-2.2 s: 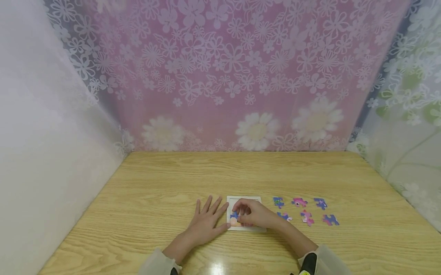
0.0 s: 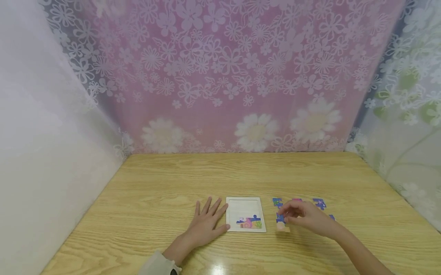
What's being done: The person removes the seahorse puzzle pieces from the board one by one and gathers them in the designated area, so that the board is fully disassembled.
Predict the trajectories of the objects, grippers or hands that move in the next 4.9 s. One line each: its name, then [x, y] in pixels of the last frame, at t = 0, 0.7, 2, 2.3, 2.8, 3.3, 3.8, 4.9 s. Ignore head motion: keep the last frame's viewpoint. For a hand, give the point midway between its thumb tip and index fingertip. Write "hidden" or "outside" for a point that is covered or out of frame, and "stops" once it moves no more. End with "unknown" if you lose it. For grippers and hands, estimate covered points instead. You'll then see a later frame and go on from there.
blue and peach puzzle piece: [282, 224] [287, 237] stops
right hand: [286, 216] [291, 227] [291, 231] [290, 231] [291, 231] [291, 231] [292, 230] [263, 210]

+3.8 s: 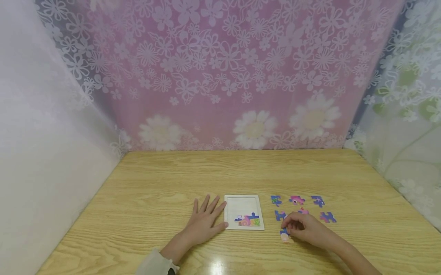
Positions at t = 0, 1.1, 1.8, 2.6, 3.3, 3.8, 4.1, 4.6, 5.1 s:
pink puzzle piece with blue tab: [245, 221] [245, 221] [245, 221] [244, 221] [243, 220] [243, 220] [244, 219] [246, 216] [262, 212]
right hand: [290, 228] [262, 208] [249, 212] [246, 219] [246, 218] [246, 216] [247, 215] [249, 211] [264, 207]

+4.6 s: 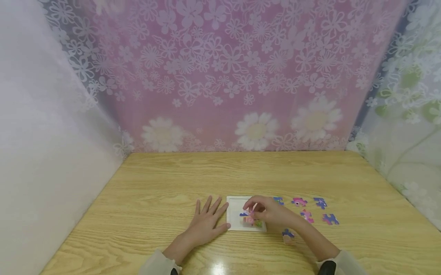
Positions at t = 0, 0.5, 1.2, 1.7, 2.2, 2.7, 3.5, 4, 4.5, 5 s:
pink puzzle piece with blue tab: [249, 218] [264, 214] [289, 218] [304, 222] [314, 229] [317, 234] [316, 238] stops
right hand: [251, 212] [266, 208] [292, 212] [305, 217] [315, 222] [318, 227] [318, 231] stops

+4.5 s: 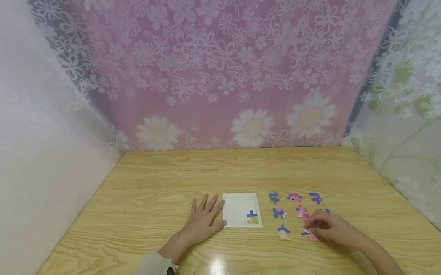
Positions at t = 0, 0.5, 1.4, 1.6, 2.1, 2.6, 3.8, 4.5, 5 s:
right hand: [312, 228] [312, 228] [313, 224] [311, 221] [293, 214] [268, 204] [256, 214] stops

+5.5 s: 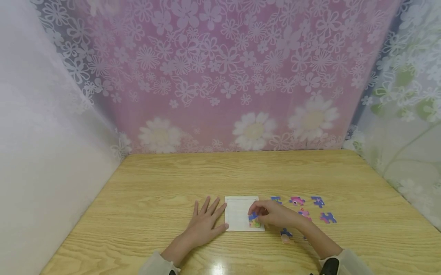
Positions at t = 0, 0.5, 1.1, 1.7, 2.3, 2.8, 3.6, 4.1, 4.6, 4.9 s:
blue, green and peach puzzle piece: [254, 219] [256, 219] [275, 216] [293, 217] [307, 221] [320, 225] [333, 231] [338, 234] stops
right hand: [257, 217] [258, 215] [276, 212] [295, 212] [310, 214] [323, 217] [336, 222] [340, 225] stops

